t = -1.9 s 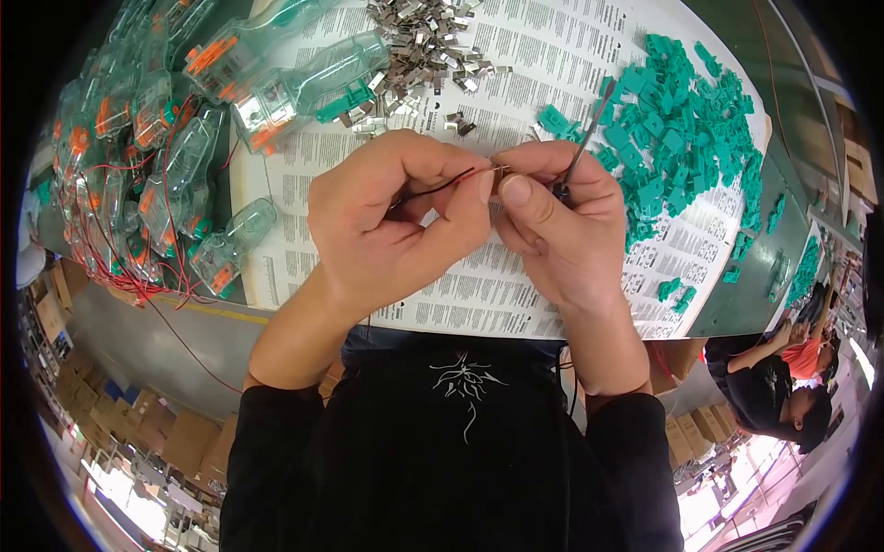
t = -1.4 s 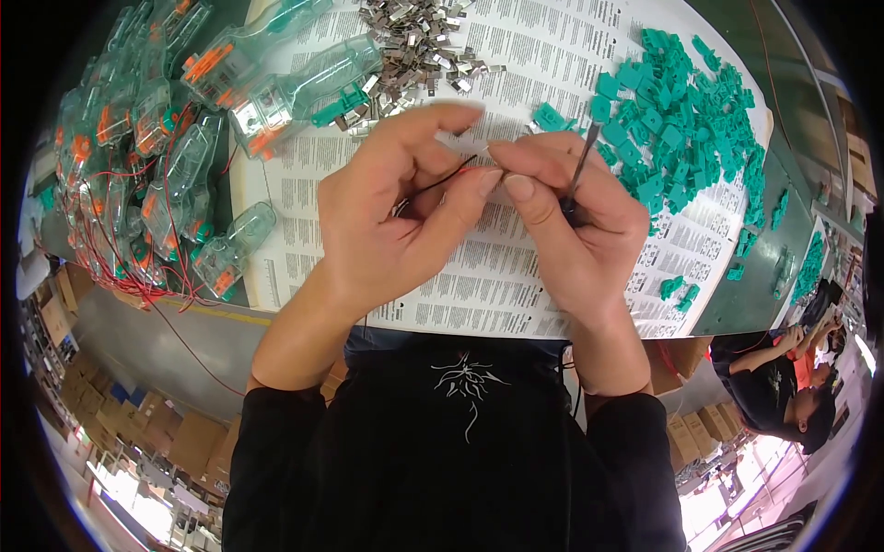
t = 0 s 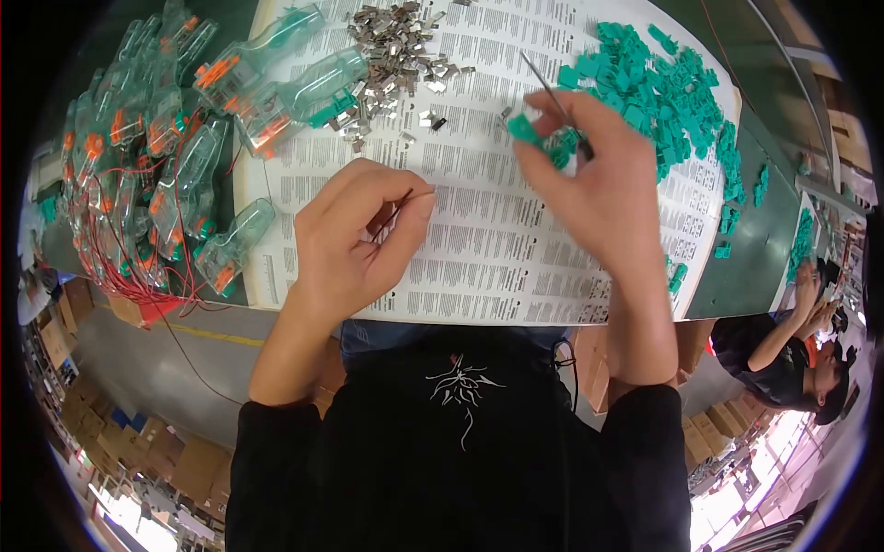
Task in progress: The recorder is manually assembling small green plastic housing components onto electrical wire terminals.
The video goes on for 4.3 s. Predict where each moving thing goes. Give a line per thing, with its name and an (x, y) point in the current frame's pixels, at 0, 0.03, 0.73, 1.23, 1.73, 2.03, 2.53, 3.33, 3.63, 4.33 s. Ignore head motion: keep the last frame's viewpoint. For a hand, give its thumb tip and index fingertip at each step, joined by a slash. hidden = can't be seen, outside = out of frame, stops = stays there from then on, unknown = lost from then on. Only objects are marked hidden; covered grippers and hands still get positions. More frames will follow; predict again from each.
small black-handled screwdriver: (569, 121) (567, 142) (547, 212) (538, 205) (532, 207) (545, 187) (539, 162) (544, 170) (536, 189) (520, 198)
red and black wire pair: (392, 217) (392, 219) (460, 221) (463, 205) (462, 212) (466, 206) (463, 199) (457, 207) (476, 182) (477, 179)
green plastic housing: (526, 131) (521, 144) (496, 169) (494, 167) (495, 170) (494, 172) (495, 169) (488, 171) stops
small metal terminal: (432, 190) (433, 192) (505, 204) (501, 193) (500, 195) (499, 196) (499, 188) (497, 189) hidden hidden
left hand: (424, 201)/(420, 195) (425, 202)/(421, 195) (481, 209)/(481, 198) (470, 196)/(472, 188) (470, 200)/(476, 190) (469, 197)/(470, 191) (466, 190)/(462, 186) (464, 197)/(458, 193) (468, 192)/(462, 188) (473, 193)/(463, 187)
right hand: (520, 147)/(522, 109) (516, 156)/(520, 119) (512, 208)/(519, 193) (517, 202)/(518, 193) (518, 202)/(516, 191) (519, 201)/(525, 191) (515, 197)/(531, 193) (514, 201)/(529, 196) (556, 206)/(547, 185) (550, 208)/(534, 193)

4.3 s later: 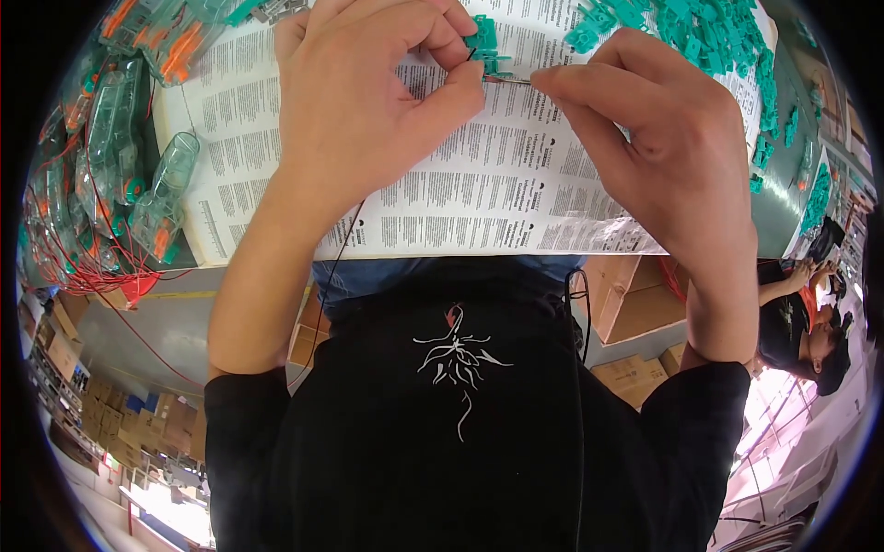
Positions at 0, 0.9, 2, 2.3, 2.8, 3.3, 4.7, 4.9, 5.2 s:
small black-handled screwdriver: (533, 83) (536, 82) (510, 36) outside (613, 9) (577, 69) (568, 64) stops
red and black wire pair: (470, 58) (471, 56) (389, 88) (445, 108) (450, 104) (451, 102) (448, 102) (450, 100) (456, 96)
green plastic housing: (485, 46) (487, 45) (420, 50) (488, 73) (490, 67) (488, 57) (491, 71) (492, 69) (490, 57)
small metal terminal: hidden hidden hidden hidden outside (501, 71) (493, 63) (494, 64) (492, 71)
left hand: (465, 78)/(450, 68) (465, 77)/(449, 65) (401, 81)/(394, 70) (459, 97)/(452, 92) (462, 93)/(455, 88) (469, 88)/(447, 88) (459, 94)/(452, 85) (461, 95)/(455, 85) (475, 81)/(465, 68)
right hand: (576, 99)/(554, 76) (579, 95)/(557, 78) (568, 78)/outside outside (557, 0)/(566, 6) (507, 81)/(511, 50) (500, 72)/(500, 47) (499, 75)/(502, 53) (497, 79)/(506, 62)

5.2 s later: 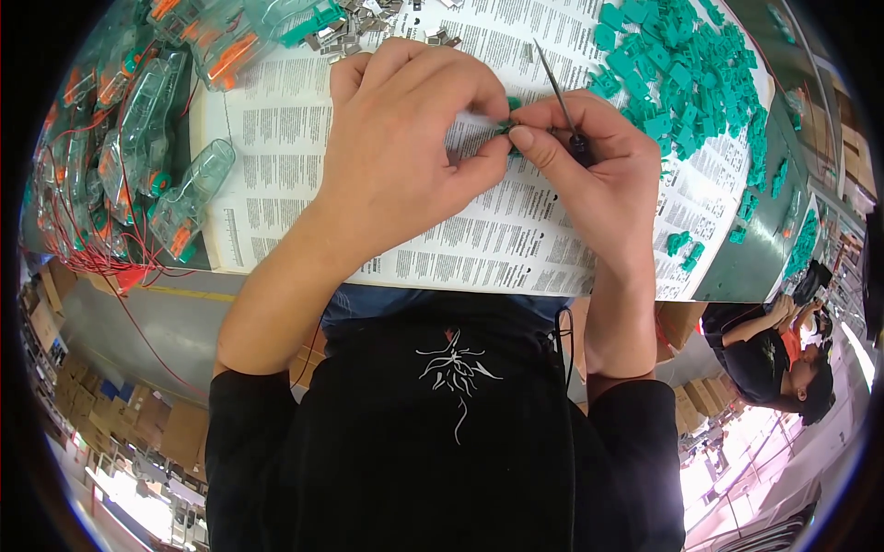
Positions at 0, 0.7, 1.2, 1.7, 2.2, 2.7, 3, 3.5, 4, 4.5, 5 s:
small black-handled screwdriver: (570, 126) (564, 129) (566, 134) (558, 142) (556, 150) (555, 148) (555, 147) (559, 148) (570, 123) (562, 111) (574, 122)
red and black wire pair: (477, 149) (474, 155) (478, 145) (480, 148) (487, 143) (475, 155) (477, 151) (477, 151) (470, 154) (470, 153) (456, 161)
small metal terminal: (508, 127) (514, 129) (527, 138) (519, 144) (518, 145) (513, 145) hidden hidden hidden hidden hidden
left hand: (494, 137)/(488, 125) (487, 135)/(492, 134) (490, 144)/(498, 133) (486, 149)/(492, 138) (484, 152)/(501, 128) (494, 158)/(487, 123) (495, 158)/(486, 126) (493, 157)/(489, 124) (492, 161)/(491, 133) (500, 161)/(500, 132) (483, 148)/(480, 142)
right hand: (512, 136)/(522, 120) (522, 134)/(535, 126) (527, 146)/(541, 130) (529, 158)/(533, 138) (536, 148)/(540, 138) (529, 153)/(530, 141) (527, 149)/(528, 137) (527, 145)/(534, 142) (529, 146)/(533, 140) (523, 141)/(526, 137) (535, 153)/(533, 142)

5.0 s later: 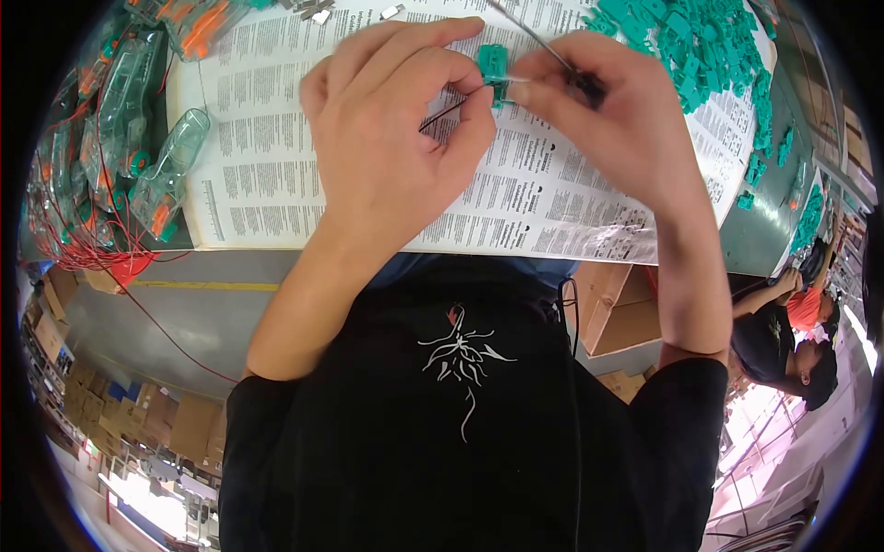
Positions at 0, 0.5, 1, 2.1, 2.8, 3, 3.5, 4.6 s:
small black-handled screwdriver: (570, 70) (549, 101) (537, 101) (562, 59) (524, 139) (518, 141) (505, 158) (551, 146)
red and black wire pair: (445, 112) (450, 110) (460, 103) (463, 84) (447, 96) (412, 101) (452, 107) (450, 106)
green plastic housing: (493, 73) (493, 73) (493, 73) (504, 73) (490, 85) (484, 85) (481, 87) (471, 101)
left hand: (473, 97)/(469, 90) (477, 101)/(476, 89) (472, 98)/(471, 94) (476, 87)/(469, 80) (441, 98)/(444, 89) (441, 102)/(432, 108) (449, 103)/(424, 103) (452, 100)/(430, 109)
right hand: (530, 103)/(528, 93) (577, 126)/(559, 99) (572, 128)/(549, 106) (639, 76)/(637, 49) (488, 124)/(493, 102) (490, 127)/(491, 101) (498, 133)/(481, 114) (501, 113)/(503, 85)

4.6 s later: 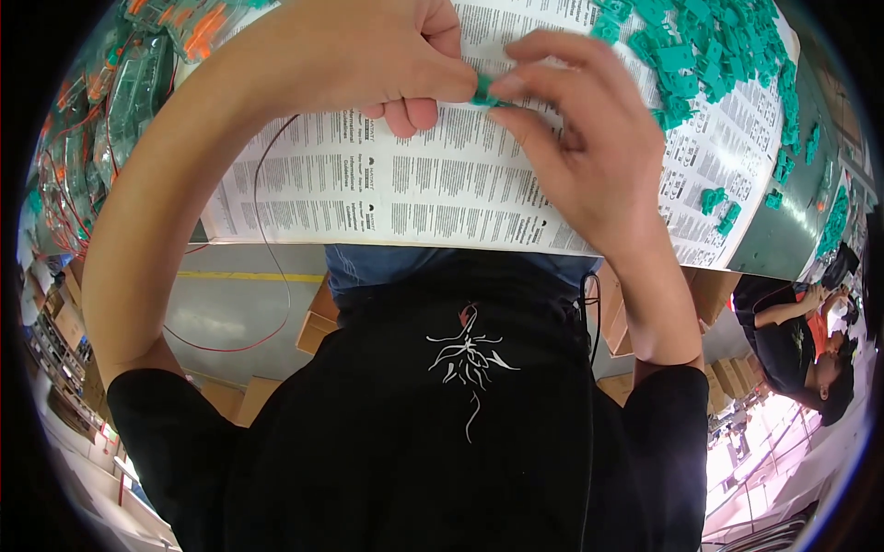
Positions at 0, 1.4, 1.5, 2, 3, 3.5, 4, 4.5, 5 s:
small black-handled screwdriver: (568, 137) hidden hidden hidden hidden hidden (544, 342) (478, 332) (668, 100)
red and black wire pair: hidden hidden hidden hidden hidden hidden outside outside (511, 28)

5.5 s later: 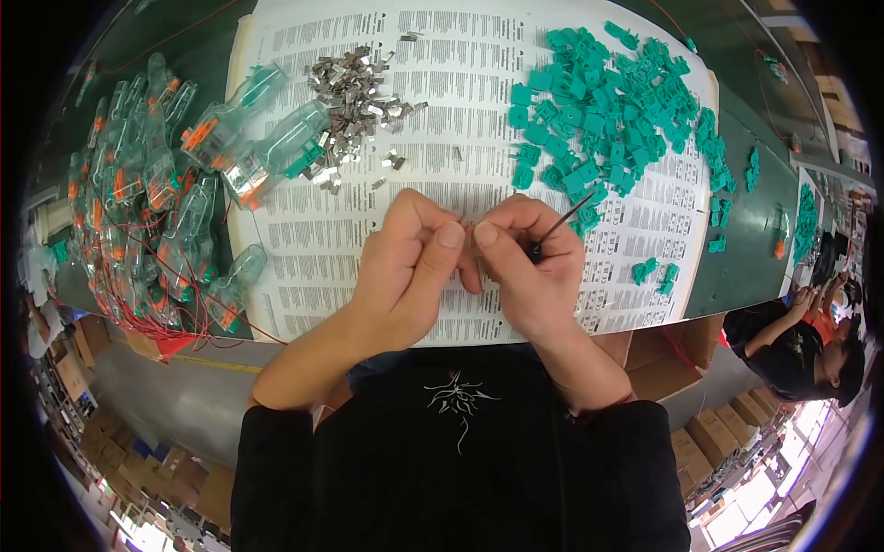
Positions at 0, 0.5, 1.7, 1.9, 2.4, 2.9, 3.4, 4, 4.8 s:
small black-handled screwdriver: (550, 233) (479, 163) (524, 192) (522, 192) (532, 230) (520, 280) (501, 221) (533, 235) (513, 198)
red and black wire pair: (464, 225) (413, 179) (422, 225) (426, 226) (426, 228) (423, 249) (383, 237) (443, 246) (448, 218)
small metal terminal: hidden hidden (475, 203) (470, 205) (462, 204) (464, 234) (419, 223) (477, 233) (479, 203)
left hand: (451, 231)/(452, 232) (416, 191)/(411, 185) (445, 228)/(425, 214) (441, 228)/(426, 211) (451, 219)/(429, 212) (443, 243)/(427, 236) (402, 238)/(376, 233) (466, 246)/(442, 208) (451, 215)/(449, 205)
right hand: (482, 239)/(484, 230) (484, 153)/(468, 145) (485, 210)/(479, 189) (481, 215)/(478, 192) (456, 222)/(459, 186) (483, 233)/(479, 214) (486, 211)/(487, 182) (488, 239)/(487, 218) (497, 204)/(495, 190)

